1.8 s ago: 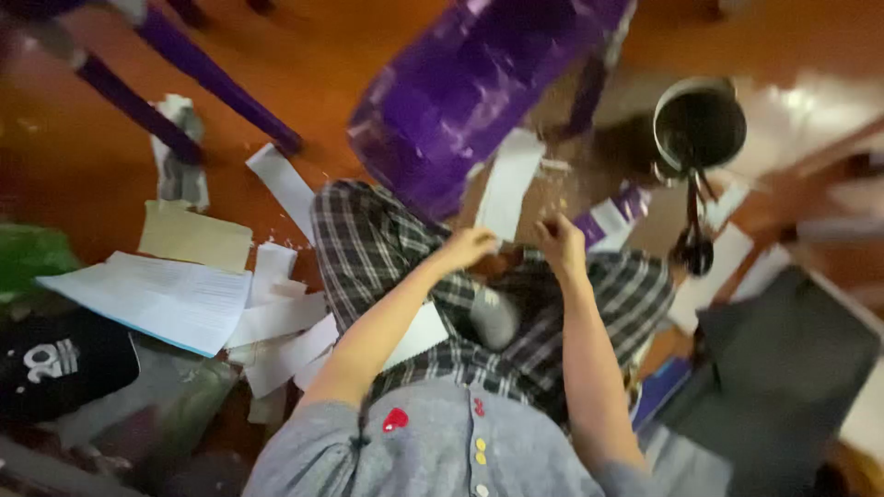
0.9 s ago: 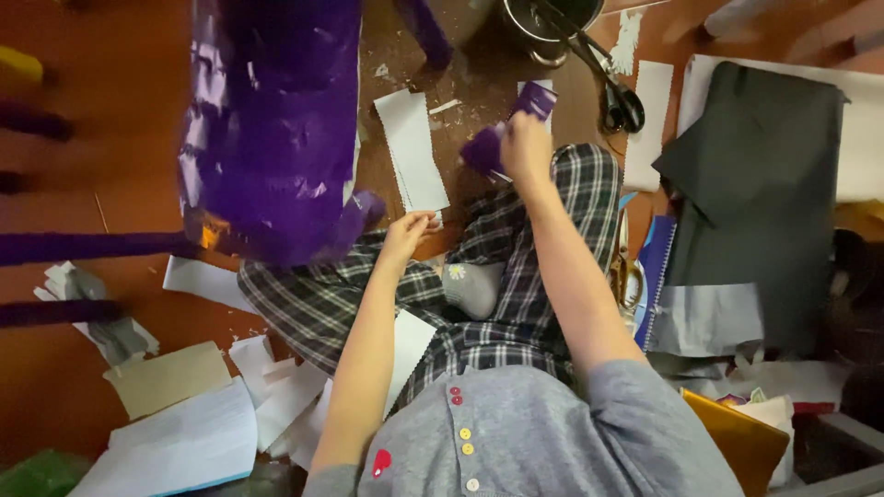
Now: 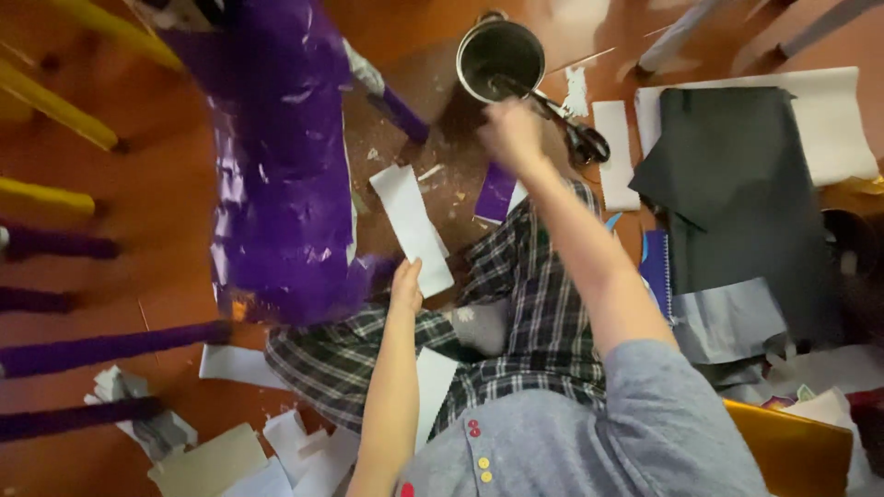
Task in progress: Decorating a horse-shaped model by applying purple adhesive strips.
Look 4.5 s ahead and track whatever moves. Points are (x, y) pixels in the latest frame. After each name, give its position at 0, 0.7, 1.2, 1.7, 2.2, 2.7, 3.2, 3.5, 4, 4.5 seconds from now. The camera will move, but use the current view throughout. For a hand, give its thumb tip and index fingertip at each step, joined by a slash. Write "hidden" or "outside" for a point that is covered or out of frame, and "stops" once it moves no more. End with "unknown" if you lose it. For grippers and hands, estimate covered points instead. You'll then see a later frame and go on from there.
purple paper strip with white back: (425, 257) (414, 254) (414, 256) (417, 256) (421, 256) (403, 252) (419, 228) (431, 227) (282, 171) (169, 4)
thin glue brush: (488, 108) (482, 123) (426, 250) (439, 274) (462, 265) (441, 234) (488, 93) stops
left hand: (422, 255)/(423, 253) (428, 262)/(417, 253) (417, 251)/(416, 252) (423, 256)/(420, 256) (421, 259)/(422, 264) (410, 262)/(398, 261) (421, 242)/(433, 243) (441, 234)/(426, 217) (227, 203)/(221, 189) outside
right hand: (485, 131)/(495, 121) (494, 160)/(490, 139) (461, 263)/(443, 250) (469, 306)/(467, 279) (497, 294)/(489, 281) (474, 268)/(454, 241) (454, 176)/(449, 167) (450, 230)/(432, 218) (376, 123)/(360, 124) outside

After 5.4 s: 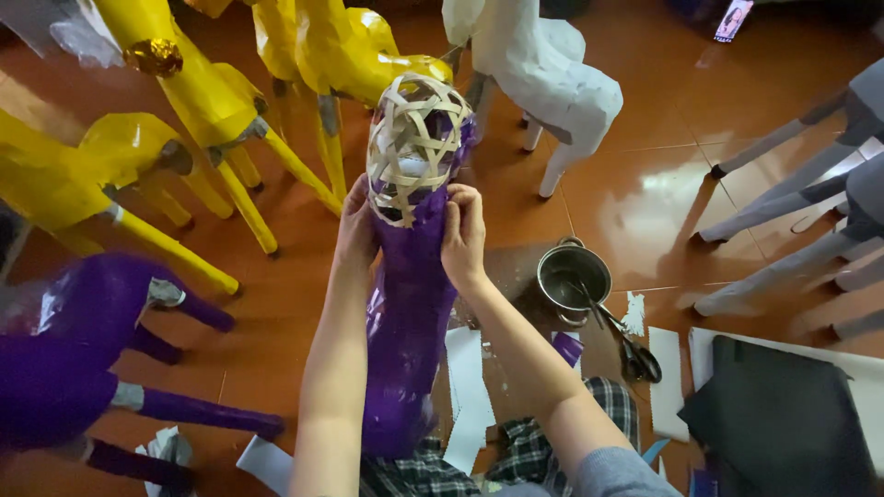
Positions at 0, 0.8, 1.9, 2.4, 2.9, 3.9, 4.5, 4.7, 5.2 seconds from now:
purple paper strip with white back: (464, 445) (464, 445) (464, 445) (464, 445) (470, 435) (481, 417) (486, 403) (480, 404) (478, 404)
thin glue brush: (566, 297) (566, 297) (566, 297) (566, 297) (566, 297) (566, 297) (566, 297) (566, 297) (588, 300)
left hand: (381, 187)/(385, 180) (368, 196)/(368, 184) (353, 207)/(374, 217) unknown
right hand: (453, 200)/(450, 207) (450, 206)/(438, 186) unknown

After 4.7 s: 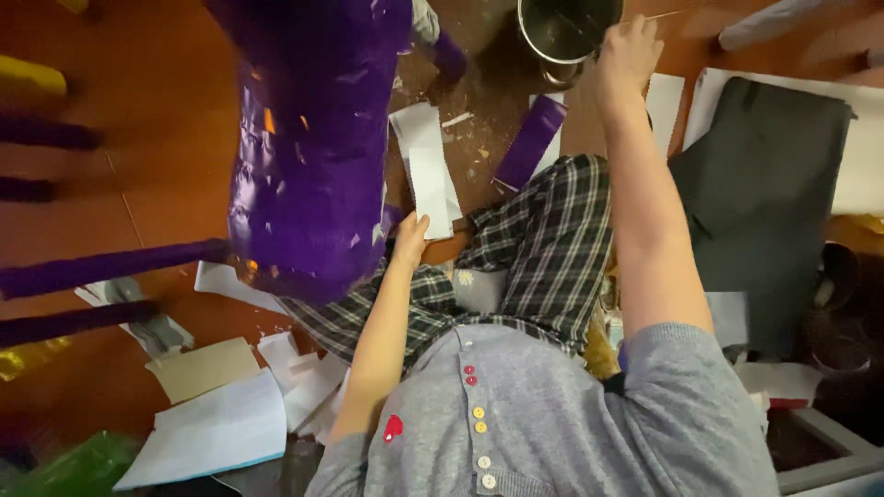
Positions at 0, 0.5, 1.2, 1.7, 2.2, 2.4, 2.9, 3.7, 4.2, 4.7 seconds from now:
thin glue brush: (570, 44) (575, 48) (546, 97) (447, 197) (445, 222) (442, 253) (442, 226) (442, 185) (534, 79) (549, 51)
left hand: (429, 214)/(433, 206) (424, 214)/(429, 204) (427, 210)/(426, 200) (429, 205)/(425, 203) (428, 209)/(433, 207) (426, 209)/(433, 208) (424, 211)/(427, 213) (418, 212)/(413, 211) (417, 205)/(420, 199) (425, 212)/(407, 184)
right hand: (607, 46)/(611, 38) (584, 83)/(582, 65) (550, 113)/(543, 107) (484, 216)/(469, 203) (479, 256)/(465, 236) (475, 282)/(467, 268) (499, 276)/(494, 260) (480, 221)/(456, 195) (544, 125)/(541, 111) (459, 191)/(443, 183)

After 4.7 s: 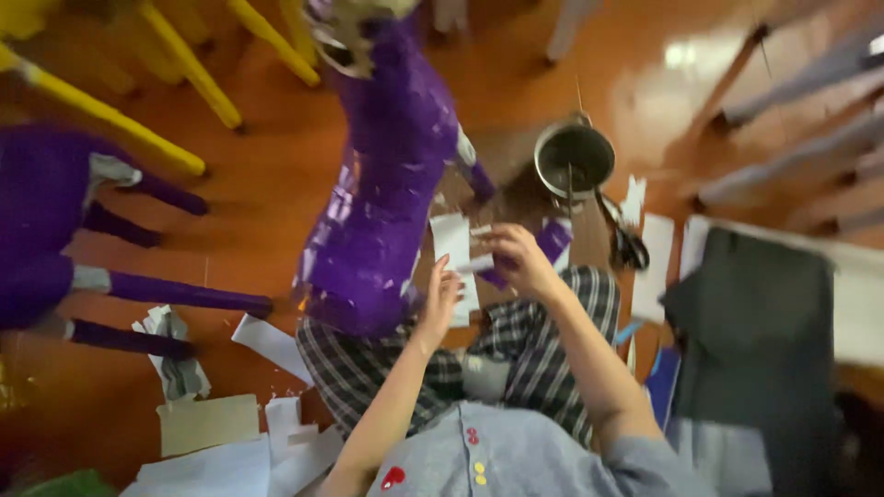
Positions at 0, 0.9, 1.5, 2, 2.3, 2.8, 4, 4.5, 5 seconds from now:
purple paper strip with white back: (477, 266) (454, 269) (438, 283) (409, 224) (366, 80) (381, 55) (388, 67) (380, 50) hidden
left hand: (463, 281)/(452, 260) (436, 283)/(437, 263) (420, 273)/(423, 270) (359, 210)/(361, 207) (266, 55)/(285, 59) outside/(296, 22) (347, 2)/(342, 3) (289, 2)/outside unknown
right hand: (492, 266)/(481, 257) (455, 282)/(446, 268) (495, 262)/(489, 253) (463, 252)/(456, 233) (442, 79)/(440, 82) (442, 48)/(443, 56) (428, 41)/(415, 28) (444, 22)/(447, 5) (495, 97)/(500, 120)

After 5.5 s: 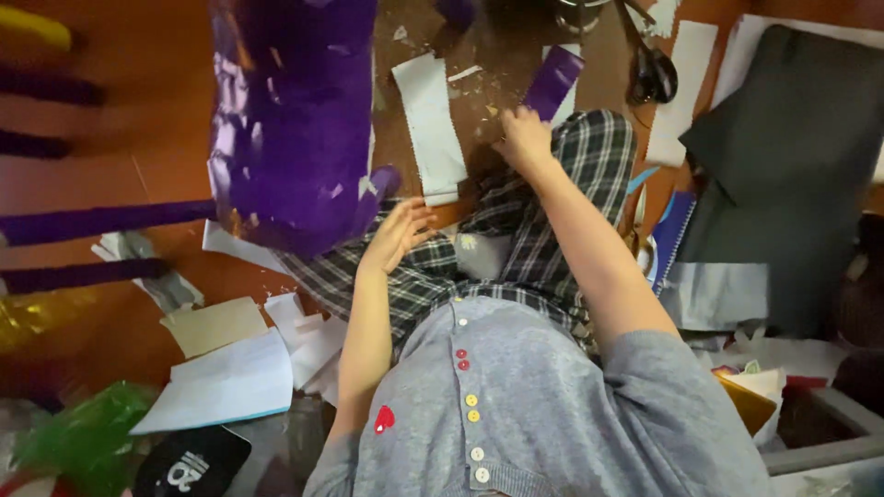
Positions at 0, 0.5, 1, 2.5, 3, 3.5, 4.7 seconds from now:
small stack of purple paper strips: (551, 83) (542, 75) (446, 138) (464, 160) (471, 155) (454, 147) (438, 148)
left hand: (415, 210)/(425, 197) (425, 201)/(432, 192) (459, 159)/(455, 158) (458, 159)/(446, 143) (464, 167)/(444, 143) (458, 171)/(445, 152) (439, 162)/(431, 156)
right hand: (492, 146)/(507, 131) (507, 126)/(510, 112) (475, 184)/(475, 166) (476, 162)/(482, 154) (489, 159)/(489, 185) (485, 160)/(486, 159) (473, 160)/(477, 178)

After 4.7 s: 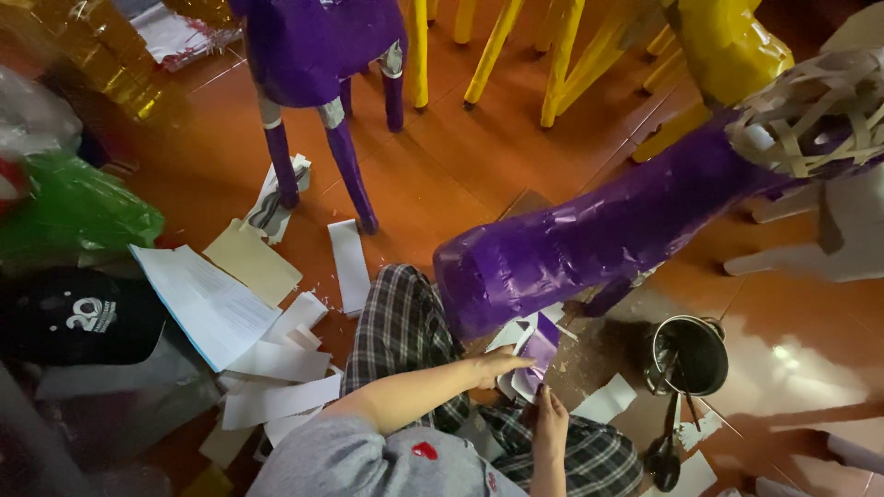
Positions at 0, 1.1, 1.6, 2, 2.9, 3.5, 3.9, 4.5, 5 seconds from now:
small stack of purple paper strips: (535, 355) (518, 363) (524, 362) (535, 368) (534, 364) (633, 401) (534, 366) (533, 401) (540, 384)
left hand: (540, 363)/(520, 353) (510, 370)/(517, 368) (516, 367)/(507, 354) (532, 363)/(525, 375) (514, 390)/(528, 387) (489, 403)/(504, 398) (516, 365)/(517, 390) (527, 410)/(524, 414) (534, 380)/(537, 376)
right hand: (545, 384)/(535, 396) (516, 388)/(515, 413) (520, 389)/(517, 407) (531, 388)/(520, 395) (542, 398)/(533, 394) (624, 404)/(631, 405) (491, 393)/(497, 394) (549, 385)/(539, 385) (621, 445)/(627, 431)

